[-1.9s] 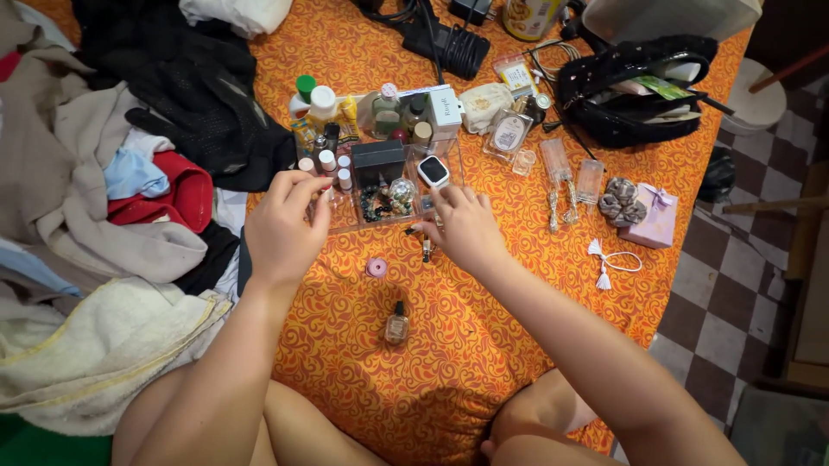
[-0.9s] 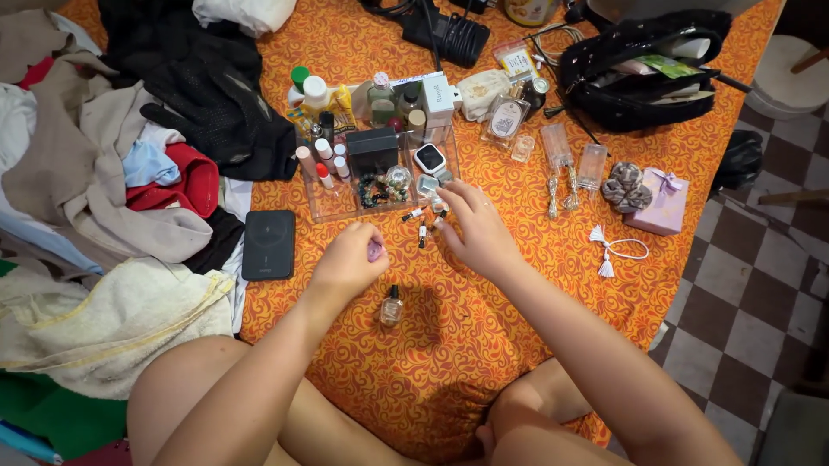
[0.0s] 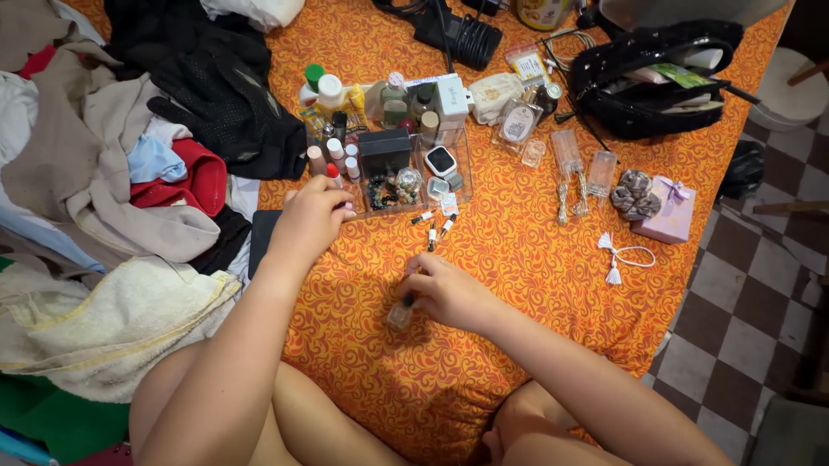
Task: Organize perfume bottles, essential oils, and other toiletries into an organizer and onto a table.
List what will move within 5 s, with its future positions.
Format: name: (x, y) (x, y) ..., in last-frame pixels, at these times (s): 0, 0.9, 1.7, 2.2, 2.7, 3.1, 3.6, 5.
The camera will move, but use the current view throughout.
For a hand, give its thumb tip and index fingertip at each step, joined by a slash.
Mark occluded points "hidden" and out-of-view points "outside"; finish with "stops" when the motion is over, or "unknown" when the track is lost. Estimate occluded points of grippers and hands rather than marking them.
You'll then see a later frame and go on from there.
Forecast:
small round pink jar: (347, 206) hidden hidden hidden (267, 161) stops
cream drawstring pouch: (495, 96) (495, 96) (495, 96) (456, 106) (464, 64) (380, 253) (421, 249) (381, 233)
perfume bottle with tall silver cap: hidden hidden hidden hidden hidden (426, 257) (467, 239) (437, 249)
left hand: (351, 209)/(350, 198) (358, 225)/(356, 205) (359, 215)/(356, 203) (342, 232)/(342, 212) (325, 236)/(315, 209) (356, 241)/(366, 233) (387, 249)/(393, 222) (348, 212)/(355, 206)
right hand: (420, 308)/(405, 295) (385, 120)/(396, 116) (492, 104)/(478, 103) (465, 131)/(462, 76) (467, 90)/(478, 35) (388, 288)/(400, 213) (470, 255)/(464, 247) (445, 265)/(450, 237)

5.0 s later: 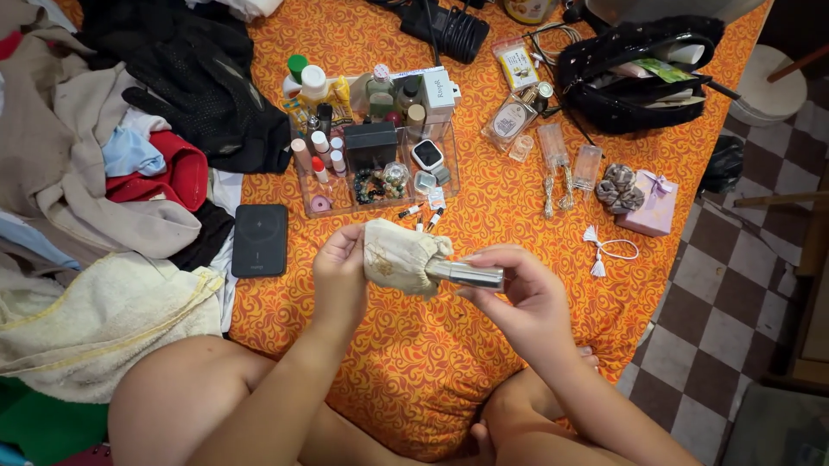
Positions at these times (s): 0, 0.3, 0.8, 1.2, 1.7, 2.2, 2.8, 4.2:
cream drawstring pouch: (403, 258) (418, 270) (466, 284) (449, 334) (449, 323) (457, 335) (450, 312) (504, 273)
perfume bottle with tall silver cap: (460, 273) (464, 282) (478, 237) (458, 287) (464, 298) (467, 299) (479, 285) hidden
left hand: (363, 233)/(371, 227) (381, 243)/(390, 247) (418, 274)/(426, 284) (449, 318)/(440, 298) (434, 329)/(429, 319) (444, 319)/(441, 302) (446, 321)/(427, 302) (387, 245)/(394, 261)
right hand: (473, 292)/(478, 264) (459, 296)/(459, 272) (508, 269)/(511, 247) (460, 329)/(482, 306) (472, 346)/(478, 323) (469, 339)/(480, 321) (491, 298)/(504, 307) (548, 281)/(534, 276)

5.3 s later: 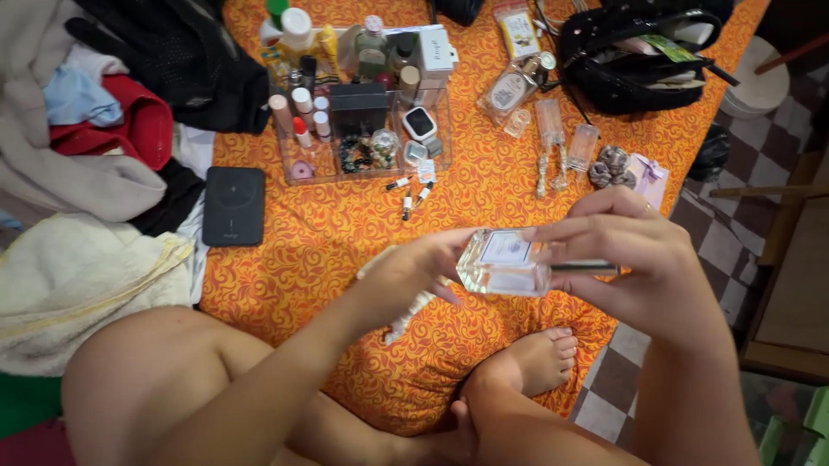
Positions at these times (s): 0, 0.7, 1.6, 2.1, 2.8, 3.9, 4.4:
cream drawstring pouch: (399, 308) (399, 308) (399, 308) (399, 308) (398, 308) (447, 273) (448, 264)
perfume bottle with tall silver cap: (516, 263) (492, 201) (502, 190) (517, 193) (533, 215) (485, 248) (469, 248)
left hand: (447, 246)/(474, 237) (479, 262)/(478, 209) (483, 264)/(441, 202) (451, 266)/(449, 237) (423, 306)/(411, 269) (444, 263)/(446, 244) (437, 254)/(440, 236)
right hand: (553, 282)/(555, 254) (535, 224)/(557, 146) (529, 216)/(542, 169) (538, 220)/(550, 173) (537, 239)/(557, 178) (498, 265)/(516, 232) (486, 262)/(469, 251)

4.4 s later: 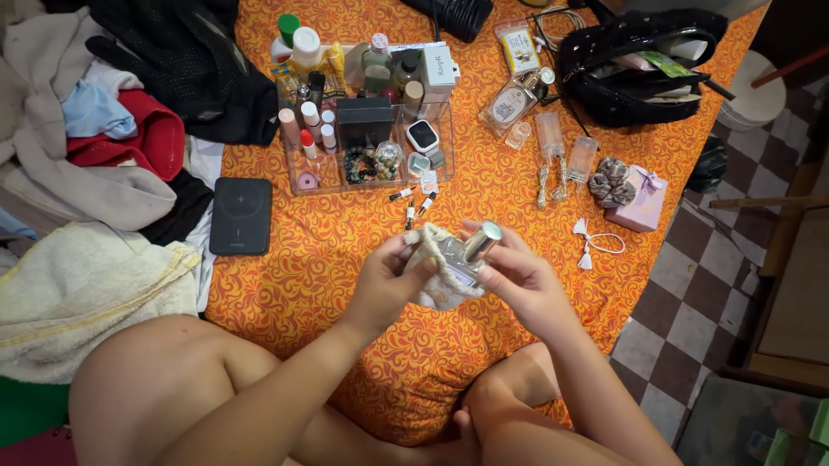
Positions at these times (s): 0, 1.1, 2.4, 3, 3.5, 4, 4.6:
cream drawstring pouch: (444, 276) (432, 247) (435, 288) stops
perfume bottle with tall silver cap: (466, 256) (431, 244) (429, 252) (429, 252) hidden hidden hidden
glass perfume bottle with oval label: (510, 106) (510, 106) (510, 106) (505, 125) (419, 245) (429, 273) (437, 277)
clear square perfume cap: (517, 136) (517, 136) (507, 158) (520, 141) (457, 258) (465, 225) (456, 234)
left hand: (435, 264)/(438, 244) (388, 226)/(399, 216) (383, 241)/(383, 232) (397, 249)/(399, 240) (414, 247)/(411, 234) (401, 239)/(425, 253) (409, 249)/(417, 258)
right hand: (483, 271)/(466, 260) (477, 258)/(475, 256) (493, 171)/(513, 154) (492, 135)/(508, 139) (458, 246)/(436, 241) (456, 234)/(467, 227) (450, 245)/(450, 252)

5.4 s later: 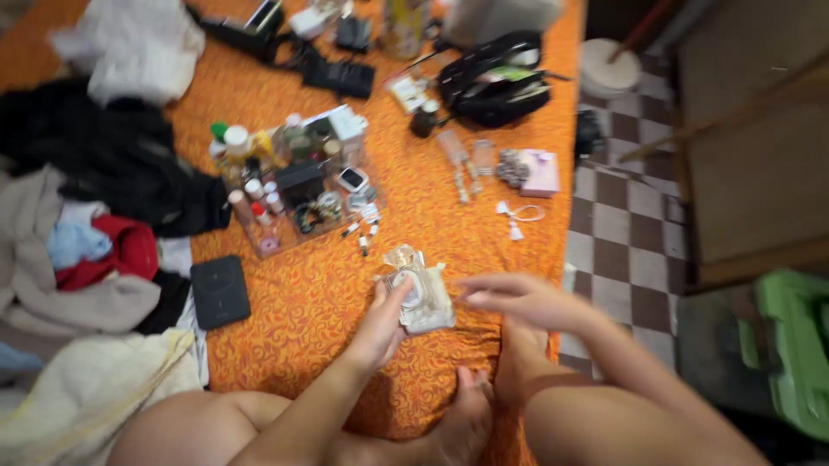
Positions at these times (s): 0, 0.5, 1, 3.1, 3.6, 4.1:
cream drawstring pouch: (430, 302) (545, 307) outside outside hidden hidden
perfume bottle with tall silver cap: hidden (481, 228) outside hidden hidden hidden
glass perfume bottle with oval label: (407, 287) (459, 275) outside outside hidden hidden
clear square perfume cap: (403, 258) (455, 220) outside outside hidden hidden
left hand: (408, 277)/(408, 267) (463, 253)/(489, 237) outside outside unknown
right hand: (474, 302)/(458, 288) outside outside unknown

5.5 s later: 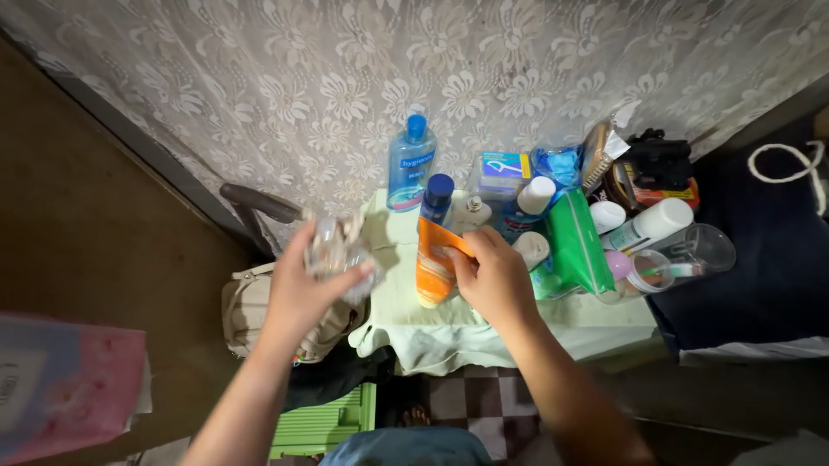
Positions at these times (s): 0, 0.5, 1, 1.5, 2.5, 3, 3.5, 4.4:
cream drawstring pouch: (355, 269) (451, 162) (470, 155) (458, 163) (437, 187) (429, 198) (423, 196) (410, 191)
perfume bottle with tall silver cap: hidden (458, 121) (477, 140) (468, 131) hidden hidden hidden hidden
glass perfume bottle with oval label: (330, 252) (441, 150) (449, 149) (431, 136) (435, 169) (420, 179) hidden hidden
clear square perfume cap: (325, 232) (440, 130) (451, 143) (434, 112) hidden hidden hidden hidden
orange sunscreen tube: (437, 263) (430, 299) stops
left hand: (365, 266)/(328, 225) (448, 193)/(448, 103) (444, 188)/(473, 129) (447, 155)/(451, 97) (429, 162)/(453, 144) (405, 174)/(426, 171) (397, 186)/(396, 189) (366, 184)/(380, 186)
right hand: (449, 251)/(460, 245) (471, 183)/(479, 123) (462, 172)/(455, 103) (450, 159)/(470, 125) (442, 180)/(448, 164) (428, 188)/(434, 171) (427, 181)/(434, 170) (414, 168)/(420, 156)

